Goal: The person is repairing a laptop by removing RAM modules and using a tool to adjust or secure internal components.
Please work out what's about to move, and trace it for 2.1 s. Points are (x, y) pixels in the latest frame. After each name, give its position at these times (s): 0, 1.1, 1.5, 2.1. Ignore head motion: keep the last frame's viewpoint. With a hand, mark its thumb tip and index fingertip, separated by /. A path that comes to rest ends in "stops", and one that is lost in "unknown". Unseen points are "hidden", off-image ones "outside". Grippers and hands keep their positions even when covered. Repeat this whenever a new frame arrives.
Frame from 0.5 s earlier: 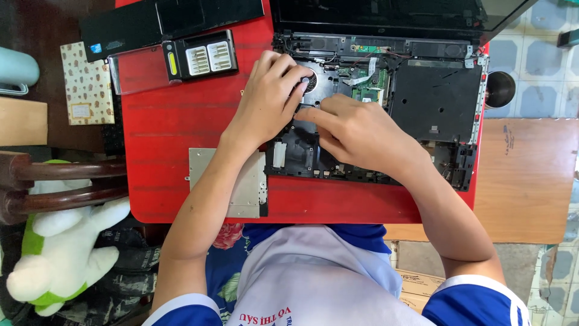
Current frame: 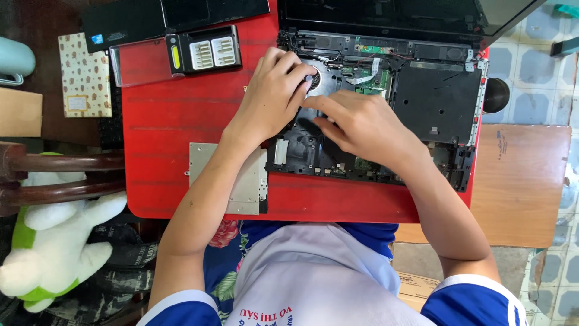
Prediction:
white flat ribbon cable: hidden hidden (306, 103) (345, 83)
right hand: (318, 117)/(309, 106) (323, 121)/(312, 117) (326, 122)/(311, 109) (316, 115)/(324, 118)

